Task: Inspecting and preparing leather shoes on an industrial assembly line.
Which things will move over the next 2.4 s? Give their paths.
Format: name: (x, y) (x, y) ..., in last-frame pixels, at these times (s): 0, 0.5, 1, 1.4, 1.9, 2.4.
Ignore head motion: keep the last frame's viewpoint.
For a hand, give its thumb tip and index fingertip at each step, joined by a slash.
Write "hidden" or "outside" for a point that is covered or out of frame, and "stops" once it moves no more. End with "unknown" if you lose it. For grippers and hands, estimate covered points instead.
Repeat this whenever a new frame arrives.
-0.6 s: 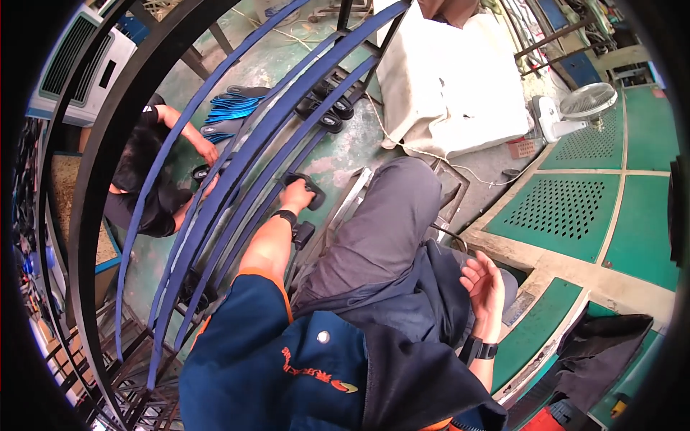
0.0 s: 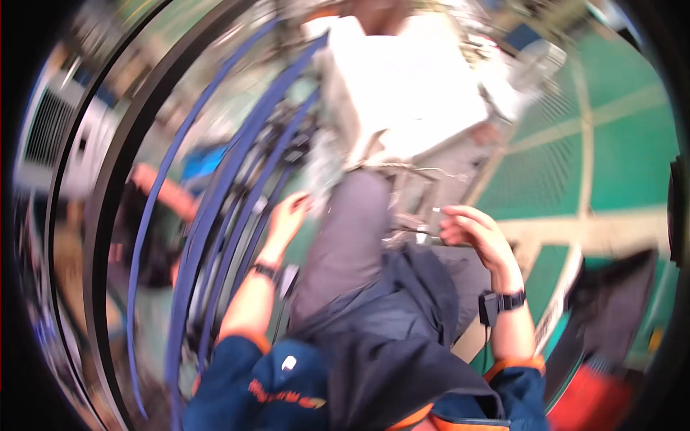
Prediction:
black leather shoe with green last: hidden hidden (601, 296) (582, 295) (551, 369) (510, 314)
left hand: (306, 205)/(307, 197) (380, 186)/(384, 179) (398, 188)/(400, 178) (395, 187)/(399, 181) (413, 199)/(420, 199) (497, 319)/(504, 280)
right hand: (460, 220)/(447, 212) (591, 326)/(586, 318) (600, 270)/(608, 276) (593, 286)/(597, 292) (561, 370)/(559, 370) (561, 309)/(553, 276)

